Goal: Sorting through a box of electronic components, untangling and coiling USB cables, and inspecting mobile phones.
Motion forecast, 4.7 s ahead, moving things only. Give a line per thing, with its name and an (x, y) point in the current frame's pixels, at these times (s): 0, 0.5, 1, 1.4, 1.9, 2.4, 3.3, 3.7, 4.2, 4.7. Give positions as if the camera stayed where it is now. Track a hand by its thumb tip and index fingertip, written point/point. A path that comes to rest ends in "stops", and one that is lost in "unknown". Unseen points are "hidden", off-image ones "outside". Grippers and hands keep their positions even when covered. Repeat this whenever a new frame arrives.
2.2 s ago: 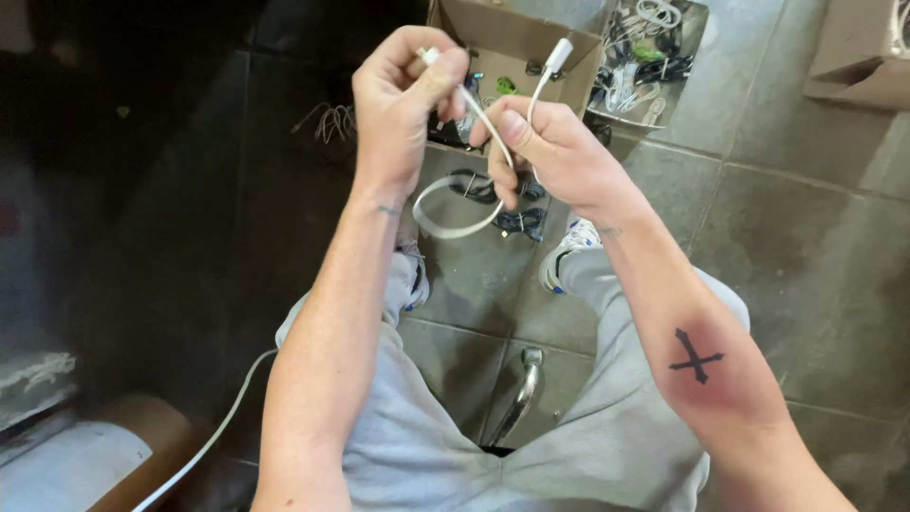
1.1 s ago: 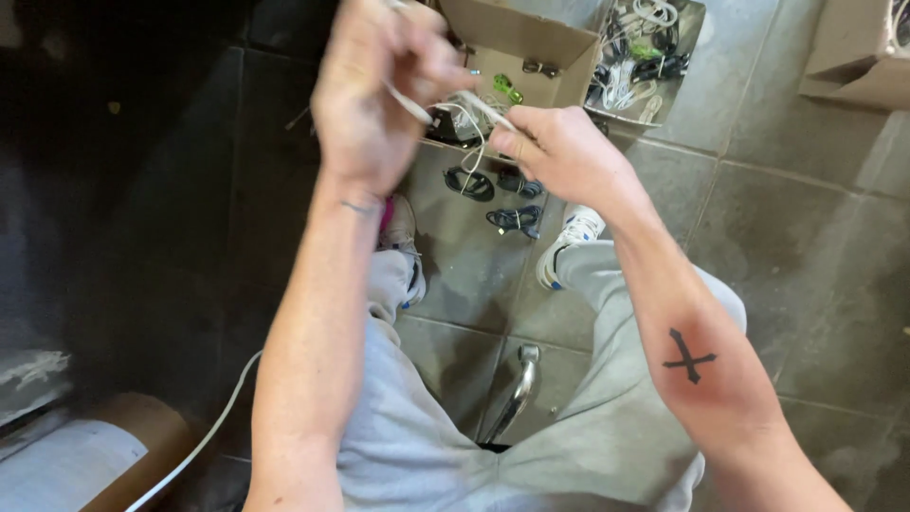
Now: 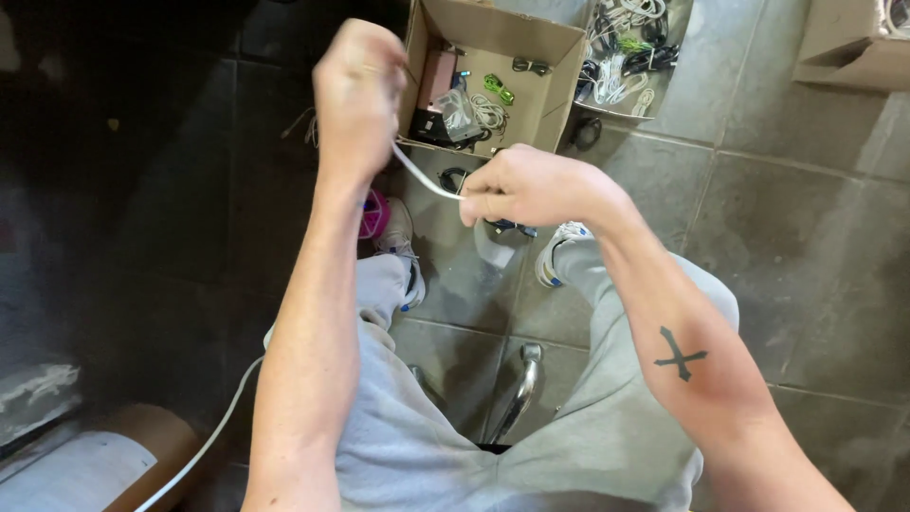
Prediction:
white USB cable: (427, 178) (505, 87) (416, 193) (466, 151) (366, 117) (411, 89) (452, 142) (455, 151) (469, 158) (465, 159)
left hand: (380, 31)/(402, 64) (463, 144)/(463, 181) (420, 58)/(414, 85) (480, 204)/(470, 202) (305, 46)/(362, 63) (452, 73)/(419, 108) (476, 197)/(487, 162) (473, 203)/(487, 167) (479, 210)/(477, 169) (491, 205)/(466, 183)
right hand: (465, 206)/(471, 227) (562, 53)/(573, 64) (456, 223)/(456, 243) (516, 156)/(512, 172) (446, 186)/(434, 190) (459, 177)/(447, 163) (440, 163)/(467, 154) (443, 156)/(448, 143) (459, 165)/(466, 166) (458, 151)/(452, 139)

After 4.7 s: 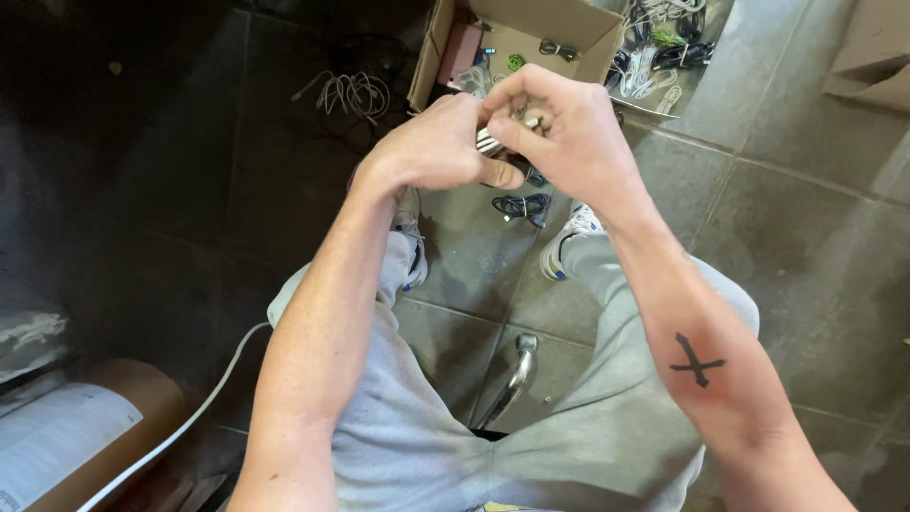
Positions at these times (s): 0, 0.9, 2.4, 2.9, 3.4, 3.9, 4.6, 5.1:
white USB cable: (498, 135) (551, 112) hidden (522, 60) (529, 63) (521, 79) (569, 119) (563, 136)
tan rubber band: hidden hidden (36, 349) (591, 82) (602, 78) (615, 58) (566, 122) (556, 135)
left hand: (519, 187)/(494, 161) (561, 147)/(530, 143) (529, 71)/(541, 74) (551, 87)/(550, 84) (569, 95)/(562, 107) (557, 112)/(534, 125) (552, 113)/(552, 142) (565, 125)/(568, 152)
right hand: (492, 125)/(489, 111) (542, 85)/(549, 81) outside (599, 70)/(600, 58) (614, 60)/(600, 41) (606, 97)/outside (529, 168)/(548, 64) (520, 190)/(543, 64)

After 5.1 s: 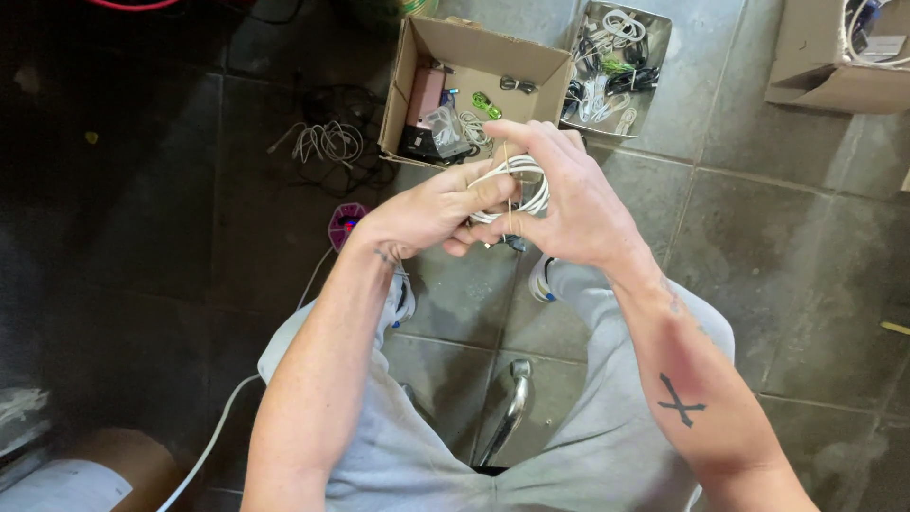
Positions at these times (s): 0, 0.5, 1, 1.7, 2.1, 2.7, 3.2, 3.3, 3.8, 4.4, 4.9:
white USB cable: (515, 188) (509, 185) (439, 107) (470, 139) (514, 183) (504, 207) (489, 117) (471, 121) (536, 170) (600, 69) (600, 69)
tan rubber band: (508, 188) (510, 174) (477, 164) (511, 192) (504, 188) (497, 183) hidden hidden hidden hidden hidden
left hand: (515, 178)/(523, 199) (501, 177)/(522, 173) (403, 106)/(430, 124) (433, 129)/(452, 138) (493, 168)/(483, 168) (505, 199)/(484, 205) (482, 101)/(492, 87) (456, 91)/(459, 108) (548, 167)/(541, 160) (584, 145)/(583, 150) (467, 175)/(470, 187)
right hand: (482, 240)/(487, 127) (494, 199)/(496, 121) (517, 176)/(546, 81) (540, 183)/(525, 99) (532, 184)/(526, 102) (505, 191)/(479, 138) (520, 133)/(529, 80) (509, 126)/(519, 82) (467, 160)/(475, 117) (487, 171)/(490, 154) (429, 274)/(427, 271)

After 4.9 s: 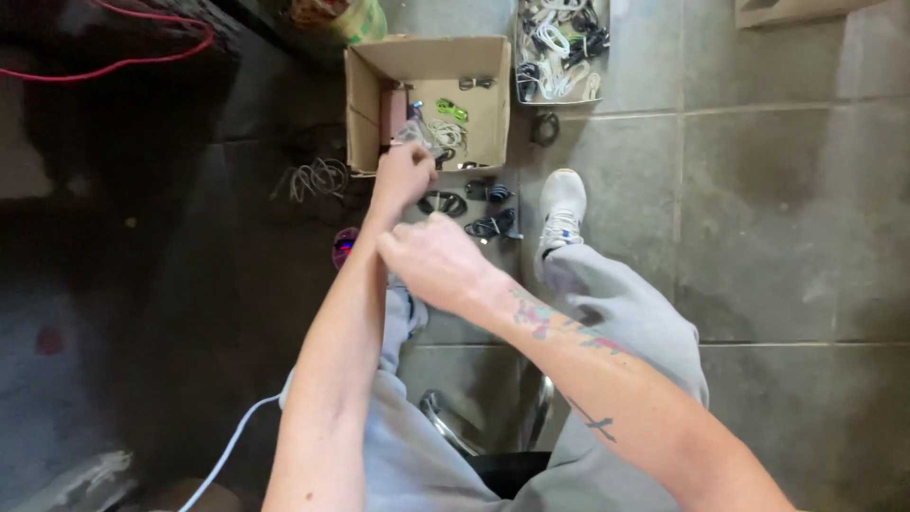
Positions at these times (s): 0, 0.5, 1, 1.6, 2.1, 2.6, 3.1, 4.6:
green braided USB cable: (452, 110) (452, 110) (459, 122) (441, 91) (420, 143) (403, 142) (409, 148) (369, 139)
left hand: (432, 164)/(439, 175) (436, 160)/(439, 164) (464, 152)/(454, 133) (448, 109)/(437, 108) (414, 146)/(419, 133) (400, 144)/(403, 139) (408, 161)/(404, 155) (368, 152)/(348, 120)
right hand: (398, 256)/(394, 253) (373, 262)/(367, 260) (438, 245)/(443, 252) (432, 209)/(434, 205) (438, 139)/(437, 122) (410, 129)/(406, 129) (438, 117)/(431, 119) (390, 164)/(395, 148)

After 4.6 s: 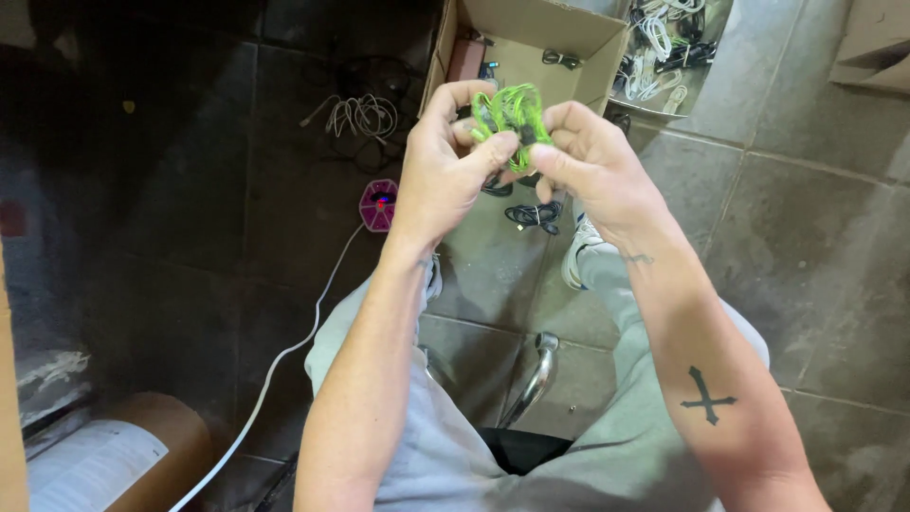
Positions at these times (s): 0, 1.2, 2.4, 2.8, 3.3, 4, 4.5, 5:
green braided USB cable: (512, 121) (525, 169) (487, 207) (446, 198) (423, 252) (417, 233) stops
left hand: (514, 139)/(497, 93) (490, 143)/(493, 115) (451, 146)/(456, 131) (392, 163)/(382, 146) (383, 236)/(375, 230) (377, 208)/(374, 192) (378, 207)/(379, 194) (378, 210)/(380, 197)
right hand: (525, 154)/(533, 137) (594, 102)/(568, 80) (526, 166)/(507, 170) (509, 137)/(492, 138) (425, 218)/(425, 219) (410, 201)/(403, 193) stops

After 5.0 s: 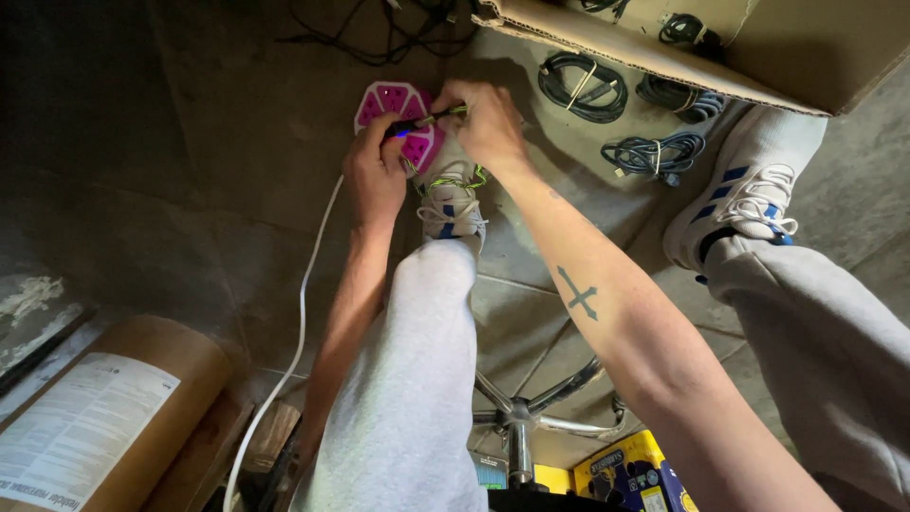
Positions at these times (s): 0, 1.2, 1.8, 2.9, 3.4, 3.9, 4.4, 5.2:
green braided USB cable: (464, 171) (461, 165) (452, 171) hidden outside outside outside outside
left hand: (394, 139)/(397, 116) (395, 136)/(399, 118) (397, 135)/(402, 117) (510, 425)/(508, 395) outside unknown
right hand: (445, 126)/(433, 112) (444, 117)/(439, 106) (441, 117)/(429, 111) (501, 433)/(432, 348) outside outside outside outside

